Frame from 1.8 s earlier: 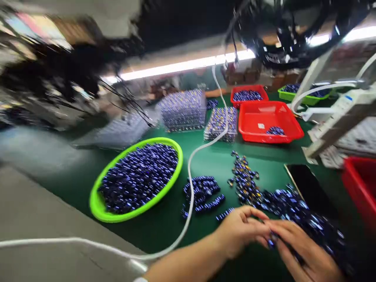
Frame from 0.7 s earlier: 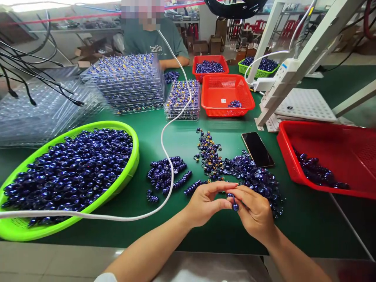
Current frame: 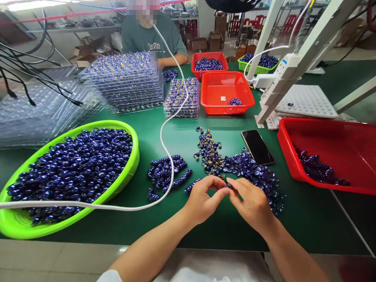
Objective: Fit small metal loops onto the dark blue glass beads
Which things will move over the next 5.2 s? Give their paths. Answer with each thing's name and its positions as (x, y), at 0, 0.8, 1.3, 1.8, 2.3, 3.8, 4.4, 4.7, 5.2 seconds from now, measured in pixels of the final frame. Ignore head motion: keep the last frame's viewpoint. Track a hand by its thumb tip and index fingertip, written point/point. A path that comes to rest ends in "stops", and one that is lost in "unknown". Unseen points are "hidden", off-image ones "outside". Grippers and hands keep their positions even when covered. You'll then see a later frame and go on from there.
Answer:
dark blue bead: (228, 186) (226, 192) (227, 196) (221, 199) hidden hidden hidden hidden hidden
left hand: (230, 190)/(226, 187) (231, 197)/(231, 179) (233, 205)/(234, 191) (221, 211)/(223, 193) (105, 152)/(108, 147) (199, 191)/(204, 174) (220, 197)/(225, 185) (220, 190)/(226, 188) (208, 175)/(213, 172)
right hand: (231, 189)/(226, 181) (229, 195)/(224, 192) (228, 200)/(223, 195) unknown

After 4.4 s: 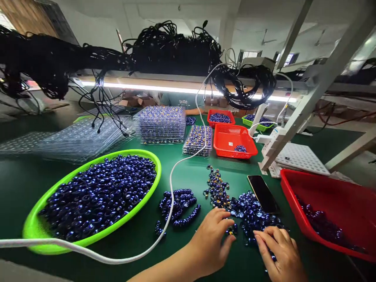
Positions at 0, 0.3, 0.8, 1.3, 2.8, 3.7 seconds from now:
left hand: (230, 241)/(235, 228) (230, 234)/(235, 232) (218, 215)/(223, 213) (221, 220)/(225, 219) (234, 235)/(237, 237) (229, 256)/(228, 237)
right hand: (258, 242)/(253, 235) (248, 217)/(242, 199) (251, 232)/(245, 234) (239, 231)/(236, 234) (236, 243)/(231, 229) (240, 249)/(237, 246)

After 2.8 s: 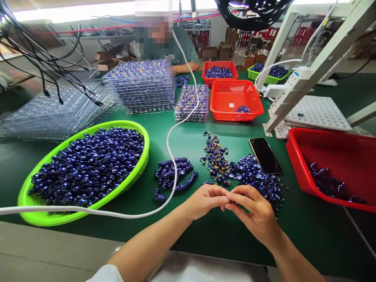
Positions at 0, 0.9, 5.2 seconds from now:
dark blue bead with gold center: hidden (223, 194) (226, 239)
small metal loop: hidden (230, 208) (245, 199)
left hand: (231, 200)/(234, 200) (224, 218)/(225, 200) (229, 228)/(239, 218)
right hand: (233, 204)/(228, 195) (236, 210)/(233, 207) (250, 195)/(247, 199)

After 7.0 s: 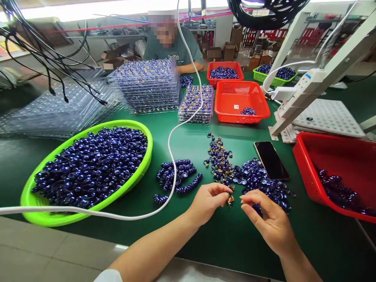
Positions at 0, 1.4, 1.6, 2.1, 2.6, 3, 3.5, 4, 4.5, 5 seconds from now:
dark blue bead with gold center: (230, 198) (235, 200) (235, 197) (236, 201) (230, 193) (234, 191) (244, 203) (237, 198) (233, 194) (231, 196)
left hand: (233, 196)/(233, 194) (238, 203)/(237, 195) (238, 200)/(236, 194) (241, 207)/(240, 200) (233, 197)/(233, 194) (232, 196)/(231, 192) (243, 214)/(246, 209) (237, 200)/(236, 193) (234, 195)/(233, 189) (231, 192)/(231, 188)
right hand: (246, 207)/(243, 202) (241, 205)/(240, 204) (245, 203)/(241, 201) (243, 203)/(243, 207) (249, 192)/(245, 190) (242, 182)/(242, 184) (247, 201)/(242, 201) (245, 201)/(244, 197) (245, 201)/(242, 199) (244, 204)/(241, 204)

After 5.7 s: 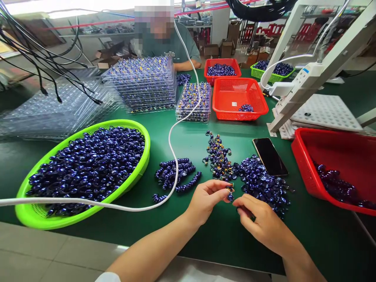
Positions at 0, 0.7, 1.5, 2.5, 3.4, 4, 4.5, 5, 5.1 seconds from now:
dark blue bead with gold center: (230, 195) (235, 200) (236, 203) (237, 204) (224, 190) (230, 196) (233, 198) stops
left hand: (231, 191)/(231, 186) (237, 200)/(235, 193) (235, 201)/(238, 198) (236, 203)/(239, 199) (228, 190)/(228, 185) (234, 195)/(231, 191) (236, 196)/(234, 190) (234, 198)/(235, 192) (233, 198)/(236, 193)
right hand: (241, 208)/(233, 209) (246, 207)/(239, 202) (245, 206)/(237, 199) (242, 202)/(238, 202) (236, 205)/(231, 204) (240, 198)/(236, 195) stops

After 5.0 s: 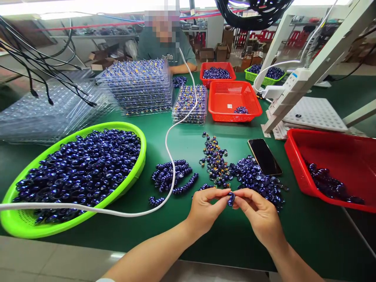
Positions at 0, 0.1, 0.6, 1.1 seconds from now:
left hand: (230, 198)/(231, 192) (230, 198)/(233, 193) (232, 203)/(236, 199) (232, 202)/(237, 195)

